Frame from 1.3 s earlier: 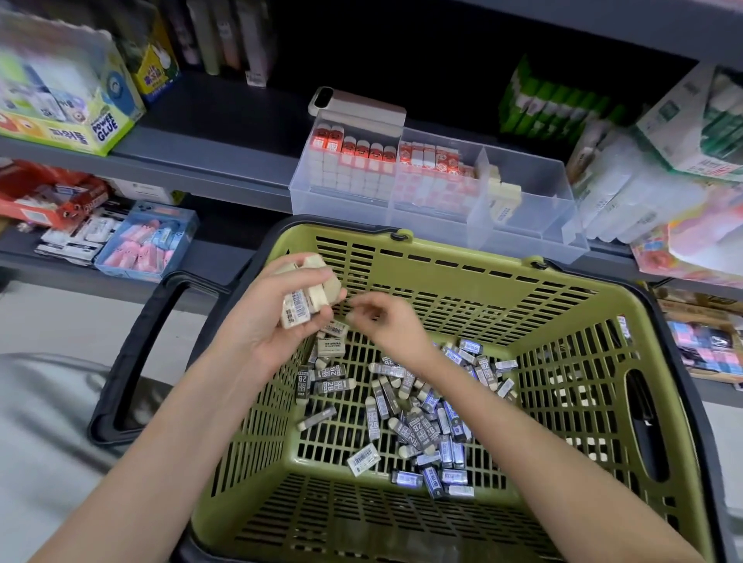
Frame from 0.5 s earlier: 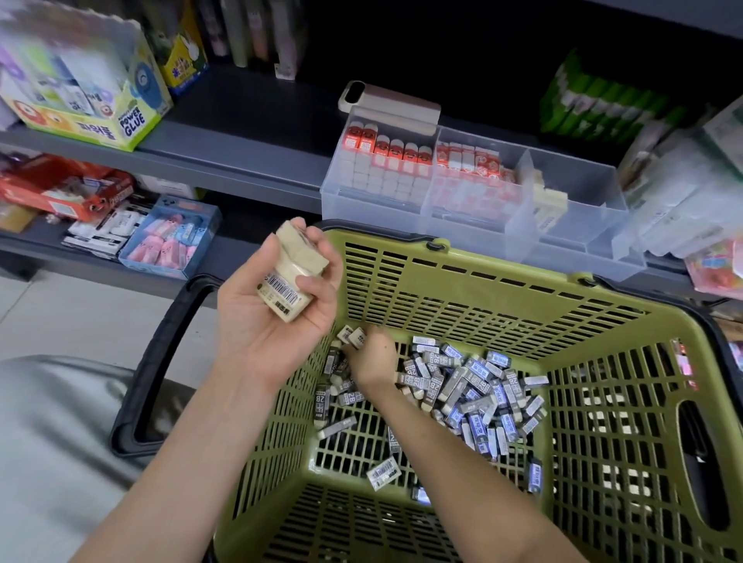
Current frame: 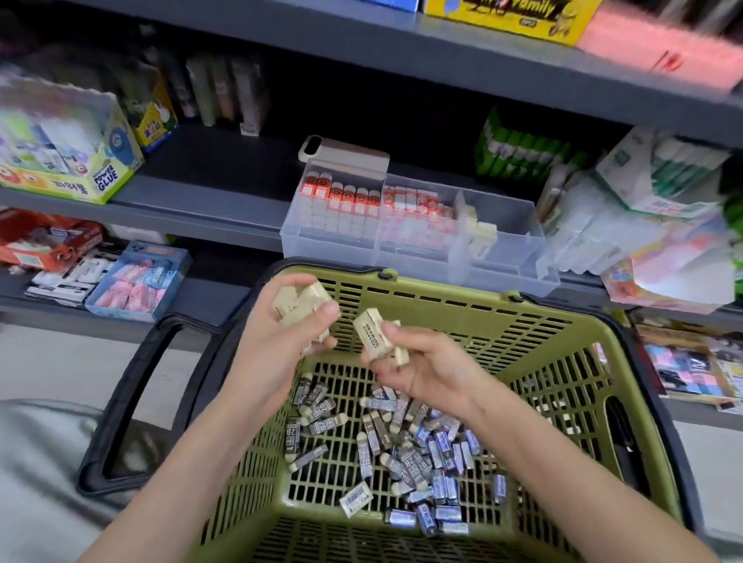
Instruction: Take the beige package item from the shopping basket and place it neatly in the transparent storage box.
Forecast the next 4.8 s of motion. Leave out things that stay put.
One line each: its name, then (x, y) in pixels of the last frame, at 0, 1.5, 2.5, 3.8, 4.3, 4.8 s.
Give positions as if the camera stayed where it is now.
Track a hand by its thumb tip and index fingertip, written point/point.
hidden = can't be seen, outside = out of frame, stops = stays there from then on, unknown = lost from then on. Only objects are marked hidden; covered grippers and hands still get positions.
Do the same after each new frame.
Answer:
bunch of beige erasers: (302, 309) (414, 220) (415, 207) (421, 225) (416, 220) (421, 239)
beige eraser: (373, 333) (548, 209) (497, 206) stops
beige eraser: hidden hidden hidden hidden (521, 201) (504, 242)
left hand: (342, 313)/(325, 282) (447, 234)/(441, 184) (447, 217)/(439, 171) (461, 237)/(439, 205) (460, 230)/(439, 216) (445, 210)/(453, 213)
right hand: (372, 333)/(355, 338) (524, 223)/(522, 219) (507, 186)/(495, 193) (481, 189)/(469, 192) (535, 188)/(530, 187) (516, 223)/(500, 229)

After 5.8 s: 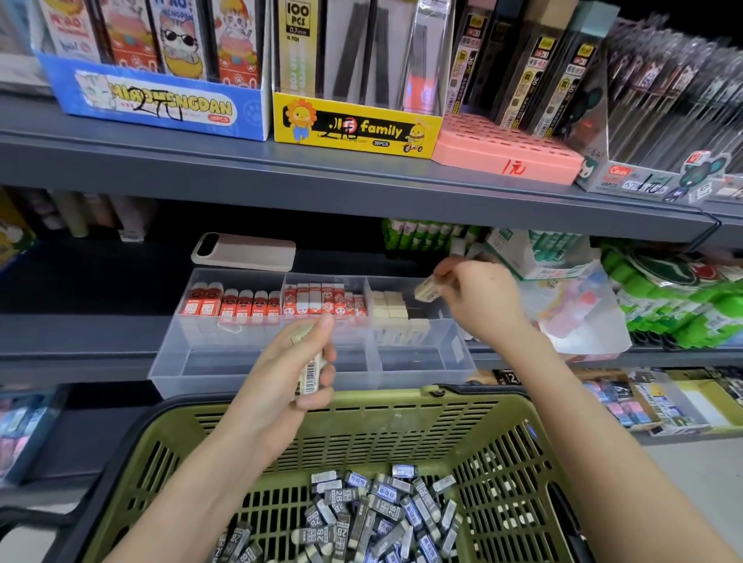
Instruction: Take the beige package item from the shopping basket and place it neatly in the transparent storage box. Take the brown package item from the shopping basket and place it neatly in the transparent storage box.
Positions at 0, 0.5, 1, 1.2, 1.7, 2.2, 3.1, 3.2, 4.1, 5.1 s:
bunch of beige erasers: (309, 362) (325, 356) (326, 351) hidden hidden hidden hidden hidden hidden hidden
beige eraser: (428, 289) (416, 314) (416, 315) (416, 316) hidden hidden hidden hidden hidden hidden
beige eraser: hidden (332, 363) (341, 350) (423, 274) (416, 308) hidden hidden hidden hidden hidden
beige eraser: hidden hidden hidden (322, 339) (332, 335) (373, 331) (415, 298) stops
left hand: (334, 323)/(341, 325) (337, 346)/(349, 302) (328, 323)/(348, 302) (317, 326)/(338, 302) (340, 346)/(329, 324) (382, 348)/(372, 321) (375, 363)/(360, 339) (376, 361)/(363, 335) (350, 555)/(344, 510) (363, 512)/(359, 511)
right hand: (440, 277)/(436, 268) (426, 294)/(409, 295) (342, 356)/(341, 335) (428, 273)/(431, 259) (424, 292)/(406, 292) (390, 324)/(377, 320) (415, 291)/(407, 286) (419, 296)/(410, 288) (370, 543)/(385, 497) (389, 530)/(418, 530)

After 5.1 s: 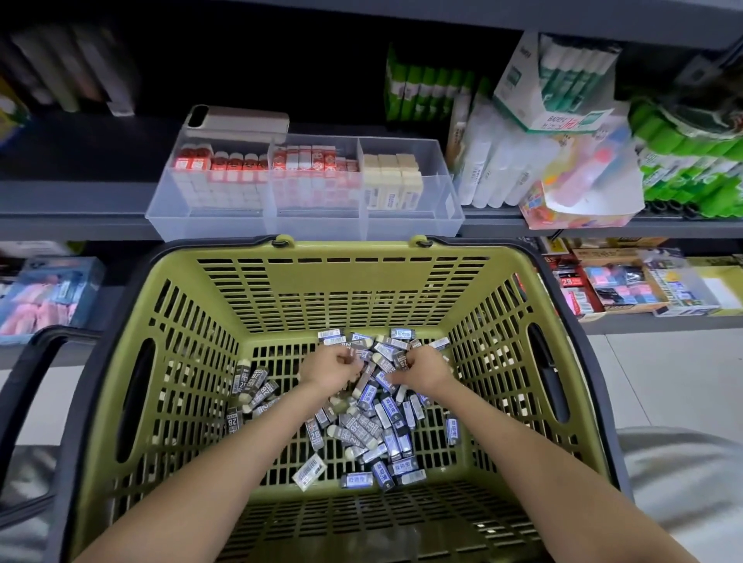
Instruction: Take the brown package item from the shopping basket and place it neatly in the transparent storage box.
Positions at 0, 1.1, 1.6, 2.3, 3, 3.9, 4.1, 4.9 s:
bunch of brown 2B erasers: (347, 354) (255, 321) (247, 314) (218, 300) (244, 310) (205, 294) (209, 296) (197, 281)
left hand: (363, 361)/(360, 361) (291, 308)/(289, 296) (285, 301)/(280, 284) (264, 298)/(254, 276) (281, 294)/(276, 290) (226, 258)/(239, 260) (236, 264)/(238, 267) (232, 255)/(252, 254)
right hand: (386, 376)/(411, 374) (362, 369)/(368, 363) (265, 323)/(264, 333) (340, 372)/(354, 380) (294, 340)/(320, 366) (304, 383)/(309, 377) (292, 373)/(305, 367) (237, 274)/(230, 269)

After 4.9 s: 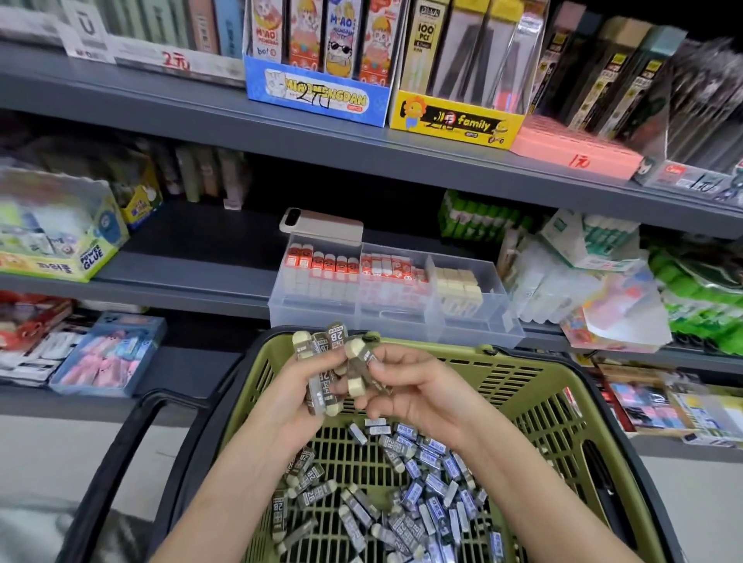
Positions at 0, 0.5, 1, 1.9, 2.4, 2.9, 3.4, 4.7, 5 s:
bunch of brown 2B erasers: (320, 369) (243, 295) (226, 271) (231, 277) (237, 277) (240, 277) (233, 277) (239, 281) (250, 280)
brown 2B eraser: (359, 362) (332, 288) (288, 297) (284, 302) stops
brown 2B eraser: hidden (271, 287) (251, 262) (256, 267) (264, 270) (272, 270) (310, 264) (296, 304) (296, 304)
brown 2B eraser: hidden hidden hidden hidden hidden (237, 244) (229, 244) (273, 251) (290, 263)
left hand: (356, 351)/(364, 350) (259, 278)/(253, 274) (238, 253)/(230, 253) (247, 260)/(237, 257) (252, 260)/(244, 255) (260, 259)/(254, 256) (254, 255)/(254, 251) (265, 260)/(259, 256) (273, 257)/(268, 254)
right hand: (364, 370)/(346, 361) (330, 294)/(334, 303) (295, 308)/(299, 304) (303, 309)/(312, 304) (304, 310)/(283, 308) (284, 251)/(280, 268) (316, 264)/(307, 258) (297, 258)/(295, 239) (282, 270)/(283, 261)

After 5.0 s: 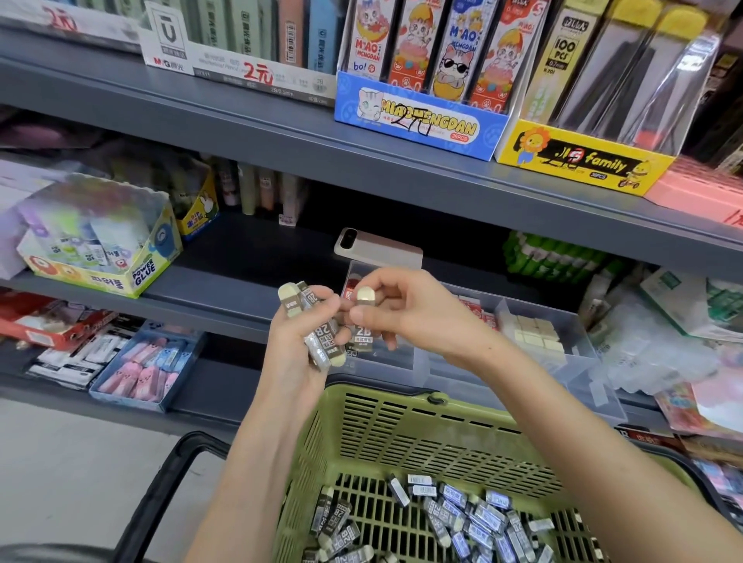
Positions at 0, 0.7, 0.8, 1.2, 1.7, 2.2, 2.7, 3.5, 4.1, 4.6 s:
bunch of brown 2B erasers: (311, 325) (286, 323) (288, 322) (293, 321) (276, 320) (278, 320) (285, 318) (283, 323) (290, 321) (315, 336)
brown 2B eraser: (363, 317) (365, 348) stops
brown 2B eraser: hidden hidden hidden (317, 324) (391, 347) (383, 356) stops
brown 2B eraser: hidden hidden hidden hidden hidden hidden (304, 316) (406, 349) (410, 358) (409, 359)
brown 2B eraser: hidden hidden hidden hidden hidden hidden hidden (287, 317) (296, 313) (322, 318)
brown 2B eraser: hidden hidden hidden hidden hidden hidden hidden (289, 341) (292, 340) (315, 348)
left hand: (339, 301)/(332, 295) (309, 296)/(299, 288) (310, 295)/(301, 288) (307, 287)/(307, 291) (294, 288)/(291, 287) (298, 288)/(294, 287) (303, 286)/(313, 281) (294, 285)/(316, 268) (290, 282)/(318, 273) (314, 286)/(351, 275)
right hand: (347, 316)/(349, 304) (381, 340)/(362, 338) (381, 342)/(356, 331) (312, 336)/(322, 343) (391, 344)/(384, 331) (383, 340)/(387, 331) (363, 303)/(364, 311) (404, 336)/(396, 322) (392, 332)/(409, 341) (311, 311)/(299, 276)

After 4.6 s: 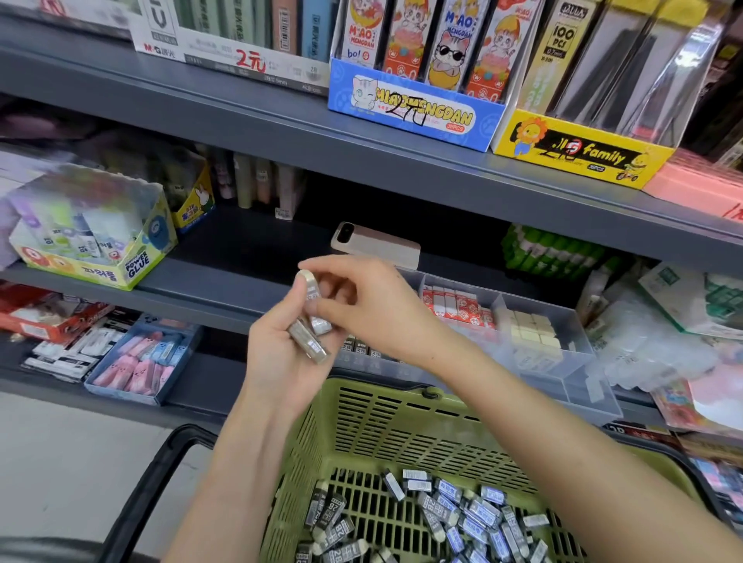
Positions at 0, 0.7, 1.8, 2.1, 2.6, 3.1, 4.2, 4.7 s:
bunch of brown 2B erasers: (308, 329) (294, 320) hidden hidden hidden hidden hidden hidden
brown 2B eraser: (315, 311) (388, 341) (390, 351) stops
brown 2B eraser: (308, 341) (294, 321) (327, 314) (339, 309) (343, 338) hidden hidden hidden
handful of brown 2B erasers: hidden (330, 521) (330, 521) (330, 521) (330, 521) (330, 521) (360, 522) (412, 498)
left hand: (307, 279)/(345, 268) (279, 274)/(296, 287) (316, 288)/(331, 259) (327, 288)/(342, 260) (314, 315)/(322, 295) (313, 330)/(328, 309) (323, 446)/(328, 411) (425, 472)/(422, 454)
right hand: (304, 304)/(292, 268) (384, 334)/(386, 325) (347, 310)/(348, 316) (329, 321)/(338, 317) (331, 336)/(364, 345) (365, 322)/(352, 325) (344, 544)/(352, 482) (395, 524)/(392, 472)

